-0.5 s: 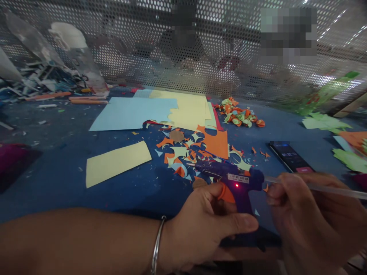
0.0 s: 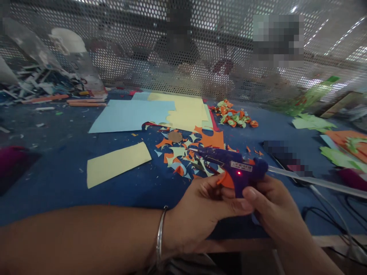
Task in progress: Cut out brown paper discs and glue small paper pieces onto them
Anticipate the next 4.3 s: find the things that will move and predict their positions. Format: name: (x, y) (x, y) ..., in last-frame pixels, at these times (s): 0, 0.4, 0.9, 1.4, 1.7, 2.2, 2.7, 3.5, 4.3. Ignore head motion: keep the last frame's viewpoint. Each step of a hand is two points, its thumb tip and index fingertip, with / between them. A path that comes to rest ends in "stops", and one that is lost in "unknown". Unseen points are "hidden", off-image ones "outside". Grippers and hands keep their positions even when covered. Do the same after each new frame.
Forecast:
blue hot glue gun: (241, 170) (264, 160) (250, 143) (238, 152) (236, 160) (236, 171) (228, 169) (230, 173) hidden
clear glue stick: (315, 182) (328, 170) (295, 138) (266, 141) (265, 152) (268, 172) (254, 170) (259, 177) hidden
small blue and orange paper piece: (179, 167) (179, 168) (179, 169) (181, 162) (182, 159) (184, 161) (183, 161) (183, 162) (180, 159)
left hand: (270, 211)/(251, 199) (230, 205)/(221, 204) (178, 171)/(179, 159) (171, 163)/(174, 163) (172, 161)/(173, 162) (172, 164)/(175, 165) (171, 165)/(175, 165) (170, 166)/(176, 166) (172, 163)/(176, 157)
right hand: (240, 184)/(230, 183) (258, 167)/(243, 178) (237, 152)/(231, 169) (225, 161)/(237, 184) (226, 172)/(233, 184) (226, 188)/(225, 174) (216, 174)/(218, 179) (218, 179)/(223, 182) unknown

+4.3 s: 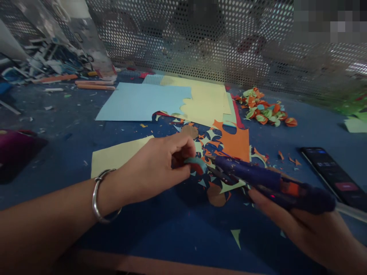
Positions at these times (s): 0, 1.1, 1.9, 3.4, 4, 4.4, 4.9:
blue hot glue gun: hidden (280, 151) (260, 149) (257, 156) stops
clear glue stick: hidden (346, 158) hidden (288, 156) stops
small blue and orange paper piece: (196, 164) (203, 164) (207, 165) (213, 175) (215, 175) (212, 169) (196, 165)
left hand: (185, 168)/(191, 161) (198, 164)/(196, 166) (201, 167)/(193, 164) (216, 179)/(208, 176) (225, 191)/(213, 177) (221, 180)/(207, 175) (199, 172)/(193, 169)

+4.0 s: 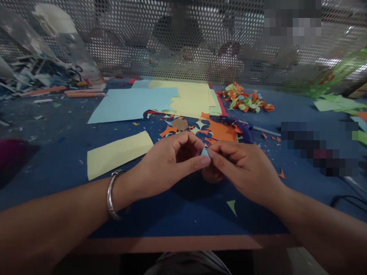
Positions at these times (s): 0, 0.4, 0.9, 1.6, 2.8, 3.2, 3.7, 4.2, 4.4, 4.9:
small blue and orange paper piece: (205, 154) (202, 149) (189, 152) (176, 148) hidden hidden hidden hidden hidden hidden
rectangular yellow paper sheet: (119, 154) (119, 154) (119, 154) (119, 154) (175, 186) (174, 177) (170, 175) (171, 176) stops
black thread snips: (220, 160) (220, 160) (220, 160) (220, 160) (223, 131) (219, 138) (216, 149) stops
left hand: (213, 160)/(203, 154) (208, 152)/(197, 153) (191, 154)/(186, 153) (151, 131)/(145, 127) (201, 158)/(197, 159) (199, 150)/(193, 151) (196, 146)/(192, 150) (197, 149)/(195, 151) stops
right hand: (206, 154)/(211, 171) (205, 152)/(210, 171) (222, 137)/(225, 150) (220, 166)/(229, 162) (227, 132)/(228, 145) (220, 141)/(218, 148) (211, 158)/(218, 152) (212, 159)/(215, 154) stops

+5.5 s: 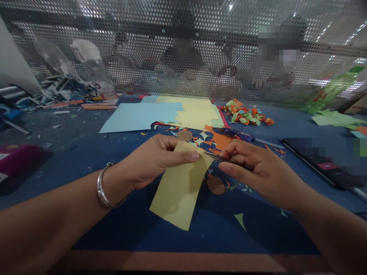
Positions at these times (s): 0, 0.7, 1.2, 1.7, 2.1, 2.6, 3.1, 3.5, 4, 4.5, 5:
rectangular yellow paper sheet: (181, 185) (183, 190) (184, 192) (186, 194) (187, 197) (188, 201) (191, 203) (188, 207) (188, 208) (188, 210) (188, 212)
black thread snips: (221, 158) (221, 160) (221, 160) (221, 160) (220, 161) (220, 162) (220, 163) (219, 164) stops
left hand: (204, 157)/(203, 160) (205, 160)/(203, 163) (208, 160)/(202, 165) (207, 161)/(204, 166) (209, 163)/(207, 167) (211, 165)/(207, 171) (211, 167)/(205, 174) (211, 170)/(206, 176) (212, 171)/(206, 177) (213, 173)/(202, 180) (216, 175)/(198, 182)
right hand: (218, 163)/(223, 167) (217, 165)/(222, 169) (217, 165)/(221, 169) (217, 165)/(220, 168) (217, 167)/(222, 171) (217, 167)/(221, 172) (215, 170)/(220, 172) (215, 170)/(220, 172) (214, 170)/(221, 173) (212, 172)/(218, 173) (212, 172)/(217, 174)

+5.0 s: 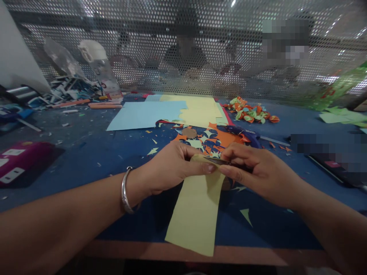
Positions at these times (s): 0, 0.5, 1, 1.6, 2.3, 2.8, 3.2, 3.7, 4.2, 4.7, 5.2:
rectangular yellow paper sheet: (196, 205) (195, 200) (197, 202) (190, 203) (198, 208) (199, 213) (204, 214) (202, 214) (197, 212) (197, 213) (182, 189)
left hand: (223, 170)/(204, 177) (220, 163)/(210, 172) (219, 164)/(213, 172) (220, 170)/(216, 174) (229, 172)/(217, 172) (226, 171)/(219, 175) (227, 172)/(223, 179) (228, 173)/(225, 177) (227, 173)/(218, 181) (227, 173)/(220, 179) (210, 163)/(204, 168)

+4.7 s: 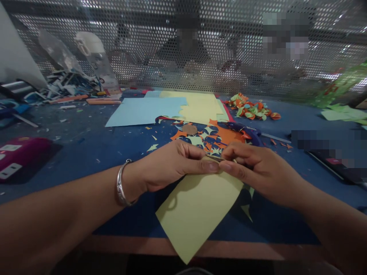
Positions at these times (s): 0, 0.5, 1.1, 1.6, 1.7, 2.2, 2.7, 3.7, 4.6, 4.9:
rectangular yellow paper sheet: (198, 208) (183, 184) (140, 160) stops
black thread snips: (222, 159) (224, 150) (220, 165) (221, 161) (225, 157) (228, 155) (227, 156) (238, 158) stops
thin yellow paper strip: hidden hidden hidden (201, 163) (201, 163) (201, 163) (209, 168) (202, 166) (214, 154) (216, 155)
left hand: (229, 168)/(221, 175) (211, 158)/(205, 164) (205, 150)/(208, 145) (194, 149)/(198, 147) (194, 154)/(198, 156) (203, 167)/(202, 168) (205, 162)/(203, 162) (197, 164)/(198, 165) (203, 150)/(199, 153) (205, 154)/(205, 155)
right hand: (219, 162)/(224, 171) (221, 157)/(228, 167) (213, 172)/(223, 176) (215, 169)/(223, 167) (218, 163)/(227, 163) (222, 160)/(235, 159) (227, 161)/(237, 158) (221, 174)/(222, 180) (224, 160)/(223, 162) (218, 160)/(219, 160)

